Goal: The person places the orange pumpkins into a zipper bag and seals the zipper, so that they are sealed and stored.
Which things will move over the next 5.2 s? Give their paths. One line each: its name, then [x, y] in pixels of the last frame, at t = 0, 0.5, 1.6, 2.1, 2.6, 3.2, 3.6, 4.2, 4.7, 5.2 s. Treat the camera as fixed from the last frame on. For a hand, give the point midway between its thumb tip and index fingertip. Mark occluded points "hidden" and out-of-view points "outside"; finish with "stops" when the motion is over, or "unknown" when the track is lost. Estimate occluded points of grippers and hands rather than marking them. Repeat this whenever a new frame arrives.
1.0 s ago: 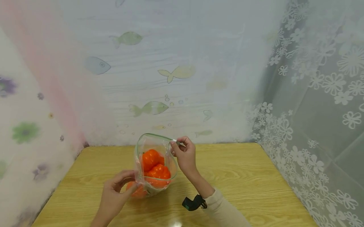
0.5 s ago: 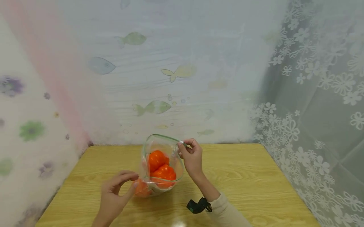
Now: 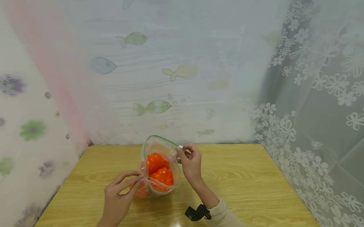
clear zipper bag of orange pumpkins: [159, 169] [154, 167] [158, 167] [156, 165] [157, 167] [157, 173] [162, 173] [167, 170] [164, 163] [163, 166]
left hand: [141, 179] [132, 172] [141, 174] [127, 165] [127, 165] [120, 159] [118, 151] [126, 147] [124, 140] [120, 144]
right hand: [177, 149] [181, 145] [179, 147] [183, 143] [183, 143] [189, 139] [196, 138] stops

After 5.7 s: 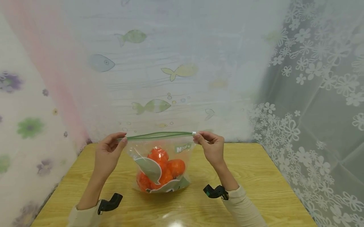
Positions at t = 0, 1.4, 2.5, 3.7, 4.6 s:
clear zipper bag of orange pumpkins: [161, 162] [170, 178] [167, 177] stops
left hand: [125, 137] [192, 145] [182, 149] [175, 153] [175, 154]
right hand: [194, 135] [194, 145] [196, 146] [195, 148] [179, 154]

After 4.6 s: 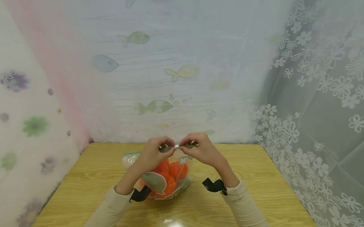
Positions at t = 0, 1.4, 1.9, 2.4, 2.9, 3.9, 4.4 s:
left hand: [174, 148] [151, 152] [147, 153] [150, 148] [145, 150] [131, 158] [130, 153]
right hand: [178, 148] [185, 149] [186, 149] [165, 147] [168, 149] [197, 150] [201, 152]

